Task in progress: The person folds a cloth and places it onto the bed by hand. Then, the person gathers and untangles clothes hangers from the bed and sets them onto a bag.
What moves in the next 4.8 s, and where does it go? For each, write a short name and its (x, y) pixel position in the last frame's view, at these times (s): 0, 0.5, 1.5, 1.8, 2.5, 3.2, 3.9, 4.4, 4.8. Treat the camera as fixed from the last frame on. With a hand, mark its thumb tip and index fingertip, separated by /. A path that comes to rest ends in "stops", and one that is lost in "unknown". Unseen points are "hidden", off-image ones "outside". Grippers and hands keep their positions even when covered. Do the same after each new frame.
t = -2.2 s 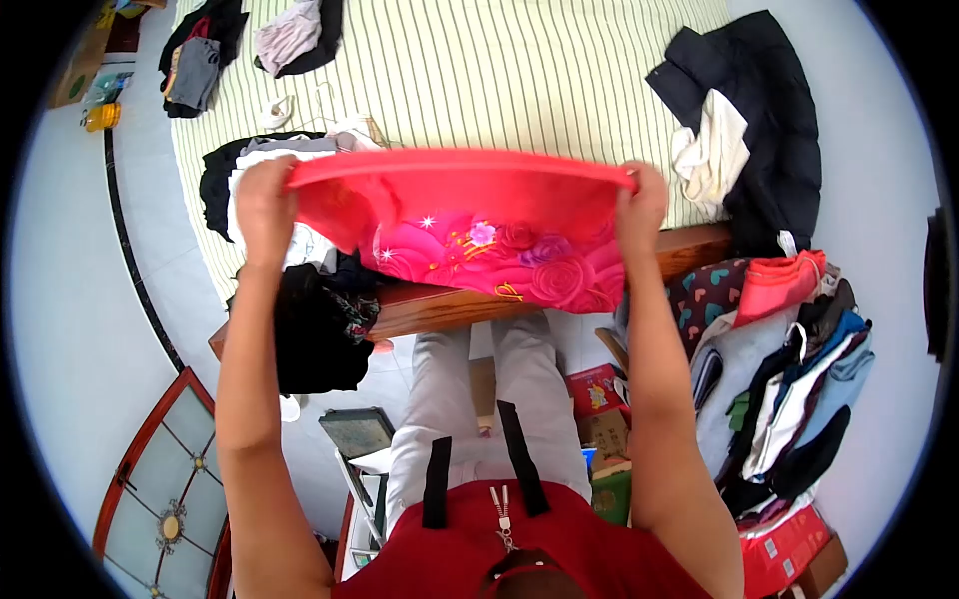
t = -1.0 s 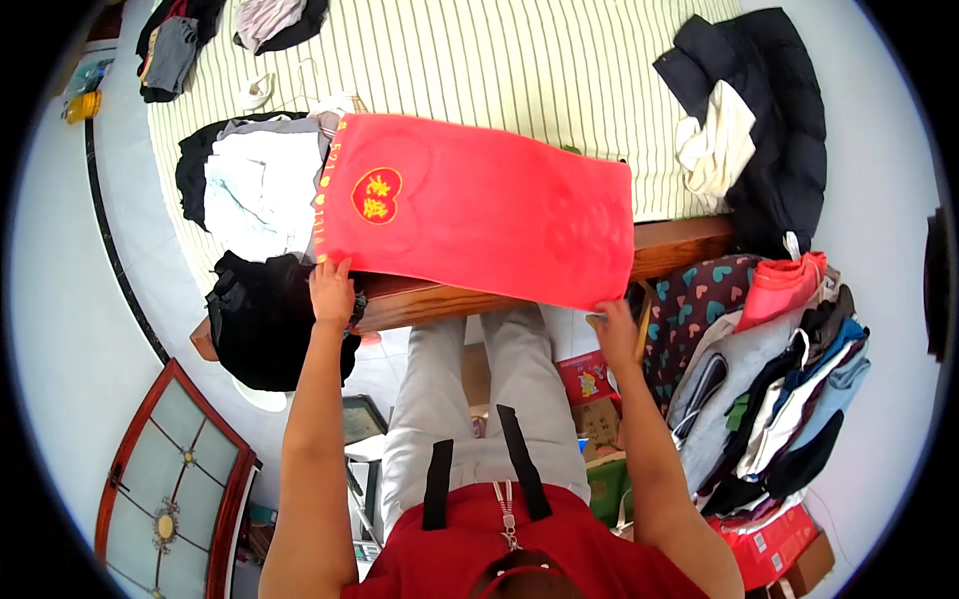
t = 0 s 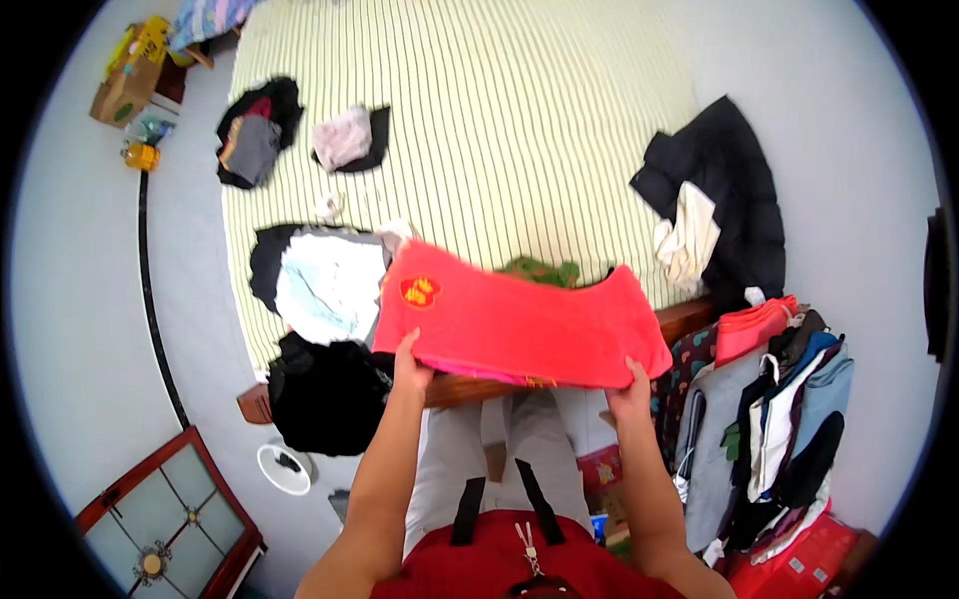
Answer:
red towel with heart emblem: (521, 326) (487, 372) (440, 428) (392, 436) (292, 475) (222, 475) (178, 449) (121, 343) (122, 281)
left hand: (418, 329)/(423, 321) (321, 417)/(345, 394) (329, 544)/(334, 523) (280, 529)/(286, 511) (221, 539)/(225, 526) (188, 524)/(193, 515) (154, 492)/(158, 485) (96, 395)/(100, 389) (74, 300)/(81, 295)
right hand: (627, 359)/(625, 346) (641, 432)/(637, 409) (603, 447)/(592, 431) (513, 481)/(505, 460) (321, 504)/(323, 485) (195, 479)/(199, 470) (134, 424)/(141, 419) (85, 312)/(93, 311) (102, 247)/(108, 246)

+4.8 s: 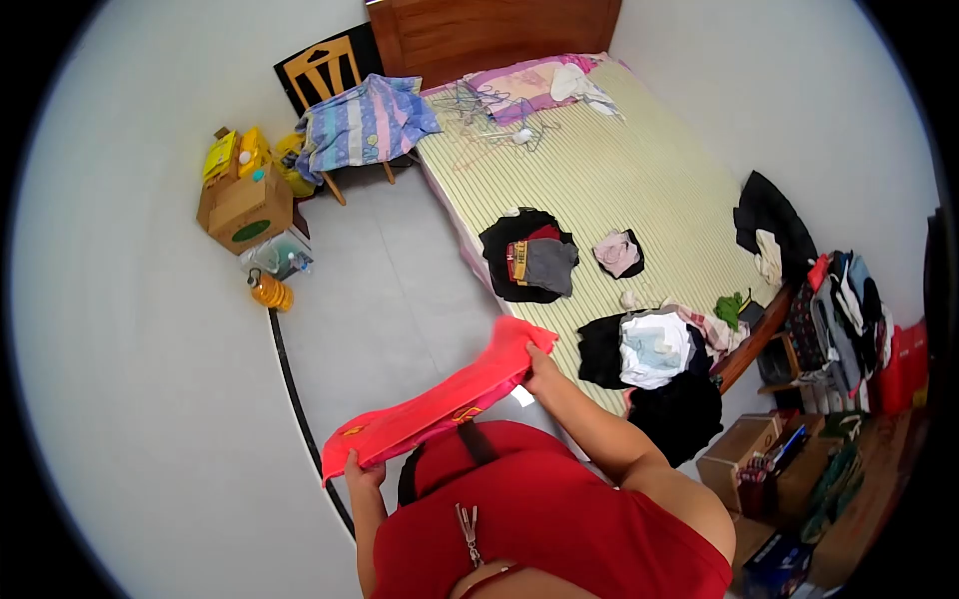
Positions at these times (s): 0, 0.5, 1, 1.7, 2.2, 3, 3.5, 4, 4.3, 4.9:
red towel with heart emblem: (442, 407) (424, 315) (403, 234) (413, 187) (450, 129) (479, 89) stops
small white balled sock: (523, 135) (523, 135) (523, 135) (523, 135) (523, 135) (523, 135) (523, 135) (523, 135) (520, 144) (551, 183)
left hand: (346, 448)/(356, 440) (324, 289)/(333, 290) (312, 220)/(321, 223) (348, 131)/(353, 138) (394, 72)/(397, 77) (433, 103)/(434, 111) (435, 121)/(435, 128) (447, 114)/(447, 116) (453, 119)/(454, 115) (453, 137)/(454, 132)
right hand: (527, 339)/(516, 343) (516, 276)/(507, 279) (465, 160)/(459, 166) (478, 143)/(474, 150) (514, 72)/(513, 75) (507, 121)/(505, 124) (480, 139)/(485, 143) (515, 130)/(516, 124) (515, 139)/(515, 138) (525, 163)/(534, 162)

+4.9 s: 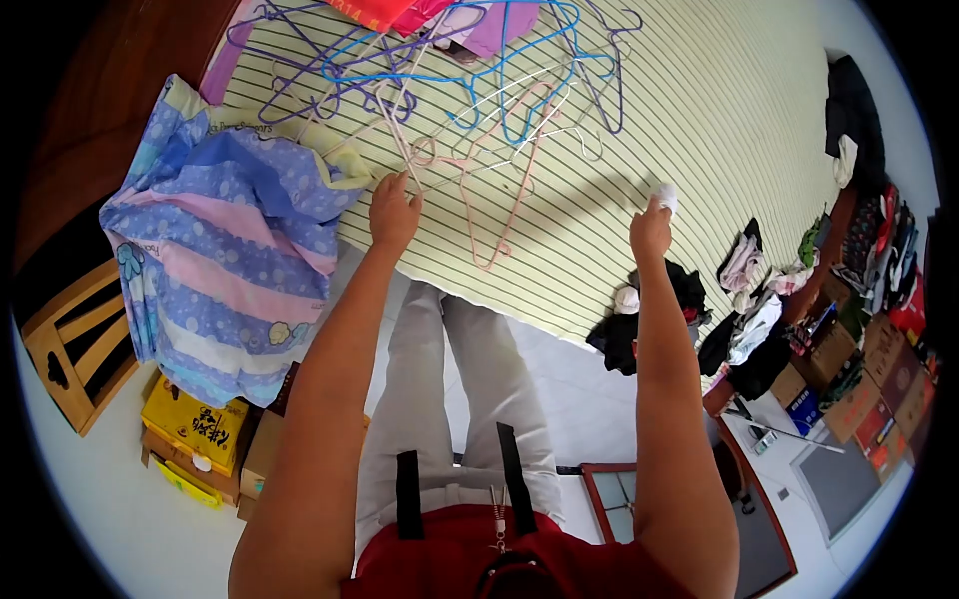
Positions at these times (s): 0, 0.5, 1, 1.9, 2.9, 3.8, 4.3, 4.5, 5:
small white balled sock: (667, 196) (679, 244) stops
pink hanger: (498, 183) (498, 183) (537, 216) (596, 213) (665, 185) (606, 214) (595, 211) (624, 227) (523, 291)
pale pink hanger: (402, 127) (402, 135) (408, 107) (413, 99) (609, 151) (518, 168) (478, 199) (468, 197) (565, 246)
left hand: (417, 197)/(403, 172) (421, 209)/(410, 194) (452, 183)/(427, 173) (432, 152)/(429, 143) (581, 221)/(579, 207) (465, 156)/(479, 166) (406, 155)/(426, 155) (398, 160)/(421, 157) (455, 276)/(479, 243)
right hand: (639, 215)/(653, 199) (528, 190)/(522, 178) (546, 225)/(546, 221) (598, 246)/(603, 223) (686, 226)/(692, 201) (652, 190)/(642, 174) (645, 203)/(625, 179) (682, 203)/(662, 171) (532, 242)/(509, 235)

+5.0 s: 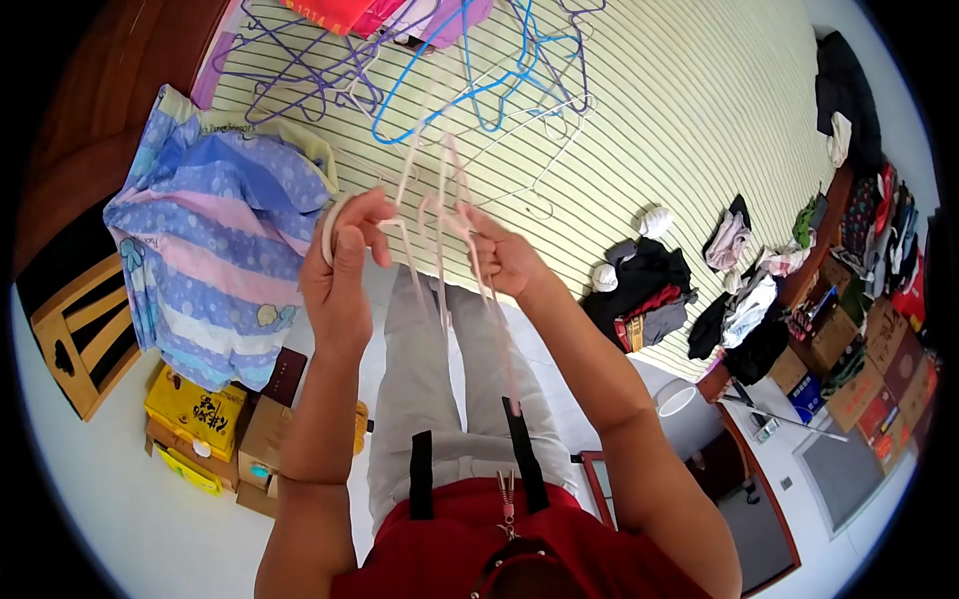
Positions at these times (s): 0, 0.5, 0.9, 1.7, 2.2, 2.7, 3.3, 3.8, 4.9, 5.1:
pink hanger: (477, 262) (461, 324) (414, 286) (507, 167) (490, 176) (530, 232) (626, 211) (611, 208) (579, 256) (614, 259)
pale pink hanger: (420, 187) (402, 190) (370, 204) (437, 218) (466, 220) (516, 225) (618, 204) (601, 202) (573, 255) (610, 252)
blue hanger: (457, 82) (457, 82) (457, 82) (457, 82) (457, 82) (492, 108) (477, 128) (474, 138) (584, 252) (591, 251)
left hand: (355, 228)/(383, 202) (411, 279)/(428, 265) (404, 258)/(419, 256) (506, 255)/(514, 240) (518, 269)/(523, 251) (439, 155)/(431, 146) (440, 223)/(437, 199) (426, 230)/(427, 224) (495, 166)/(491, 174) (517, 150)/(522, 155)
right hand: (477, 213)/(457, 208) (443, 279)/(430, 279) (454, 325)/(426, 277) (521, 248)/(494, 228) (518, 265)/(511, 249) (584, 275)/(569, 281) (672, 255)/(661, 239) (681, 240)/(669, 226) (631, 305)/(623, 298) (634, 303)/(630, 302)

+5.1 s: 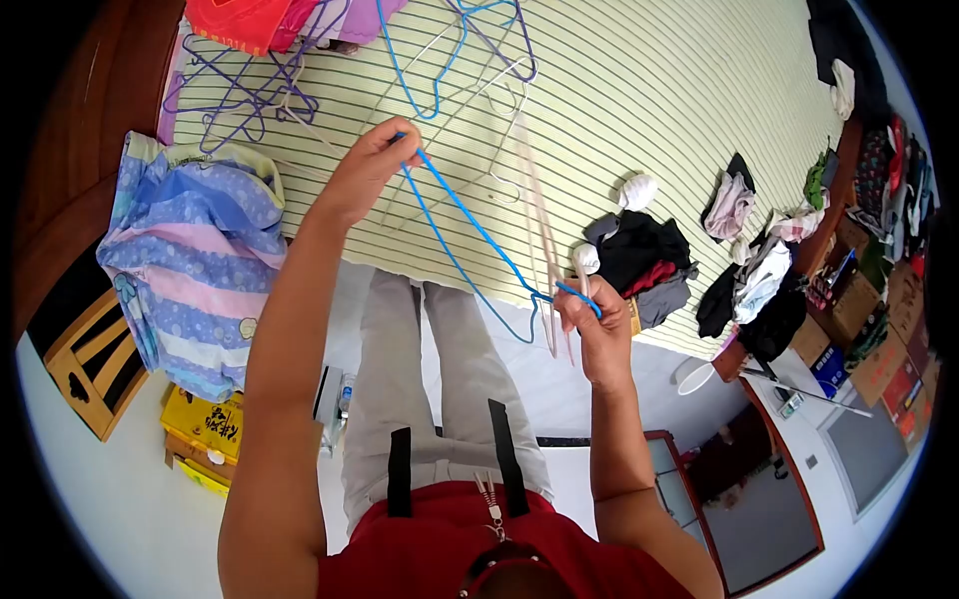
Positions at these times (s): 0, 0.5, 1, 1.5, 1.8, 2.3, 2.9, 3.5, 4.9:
pink hanger: (542, 247) (602, 215) (582, 157) (580, 129) (444, 208) (367, 241) (386, 212) (402, 194) (564, 206)
pale pink hanger: (536, 240) (594, 208) (568, 152) (575, 122) (434, 200) (360, 235) (376, 212) (394, 187) (549, 188)
blue hanger: (477, 247) (577, 216) (576, 145) (566, 117) (410, 239) (353, 251) (376, 229) (399, 197) (559, 180)
thin white wire hanger: (472, 147) (467, 153) (465, 152) (462, 189) (403, 308) (367, 306) (407, 247) (416, 241) (535, 226)
pale pink hanger: (303, 127) (303, 127) (303, 127) (303, 127) (303, 127) (303, 127) (304, 138) (325, 164) (412, 227)
left hand: (412, 138)/(418, 143) (440, 224)/(437, 206) (431, 229)/(429, 226) (398, 263)/(406, 248) (330, 313)/(335, 303) (297, 303)/(293, 296) (329, 163)/(320, 154) (386, 174)/(389, 181) (352, 323)/(353, 297)
right hand: (572, 299)/(568, 298) (634, 262)/(619, 267) (655, 220)/(631, 207) (610, 199)/(600, 188) (461, 304)/(472, 283) (431, 317)/(438, 317) (414, 273)/(438, 295) (476, 231)/(468, 253) (622, 220)/(611, 219)

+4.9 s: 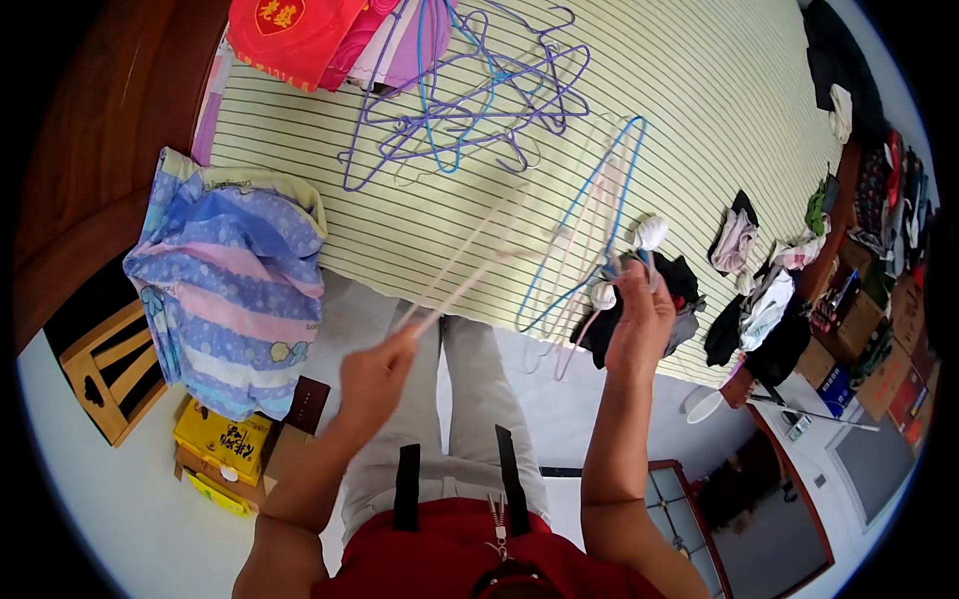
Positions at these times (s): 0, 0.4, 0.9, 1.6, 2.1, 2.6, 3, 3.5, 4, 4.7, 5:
pink hanger: (596, 255) (560, 267) (579, 260) (587, 258) (603, 261) (641, 223) (605, 236) (595, 233) (640, 213) (617, 232) (610, 206)
pale pink hanger: (584, 240) (552, 253) (586, 237) (592, 239) (608, 246) (634, 209) (597, 225) (586, 223) (633, 202) (607, 218) (603, 202)
blue hanger: (592, 232) (552, 246) (583, 240) (594, 235) (608, 242) (650, 203) (603, 219) (594, 215) (640, 196) (612, 215) (610, 193)
thin white wire hanger: (569, 270) (546, 275) (586, 245) (591, 245) (604, 248) (641, 203) (598, 219) (590, 212) (633, 196) (607, 207) (601, 197)
pale pink hanger: (472, 270) (509, 262) (535, 252) (567, 231) (586, 234) (614, 196) (571, 223) (562, 221) (603, 193) (582, 217) (583, 200)
purple hanger: (472, 112) (472, 112) (472, 112) (488, 130) (484, 168) (410, 168) (343, 152) (408, 166) (415, 180) (422, 226) (459, 311)
left hand: (412, 350)/(413, 328) (464, 366)/(464, 347) (486, 341)/(490, 322) (451, 172)/(436, 145) (441, 250)/(435, 248) (360, 236)/(378, 238) (299, 246)/(302, 240) (373, 239)/(369, 227) (333, 260)/(326, 243) (342, 315)/(347, 291) (370, 336)/(378, 317)
right hand: (643, 266)/(633, 265) (597, 279)/(599, 267) (611, 287)/(609, 284) (621, 285)/(616, 284) (643, 290)/(638, 291) (675, 276)/(668, 284) (646, 271)/(638, 282) (643, 271)/(634, 279) (664, 256)/(660, 264) (649, 266)/(646, 267) (642, 261)/(640, 263)

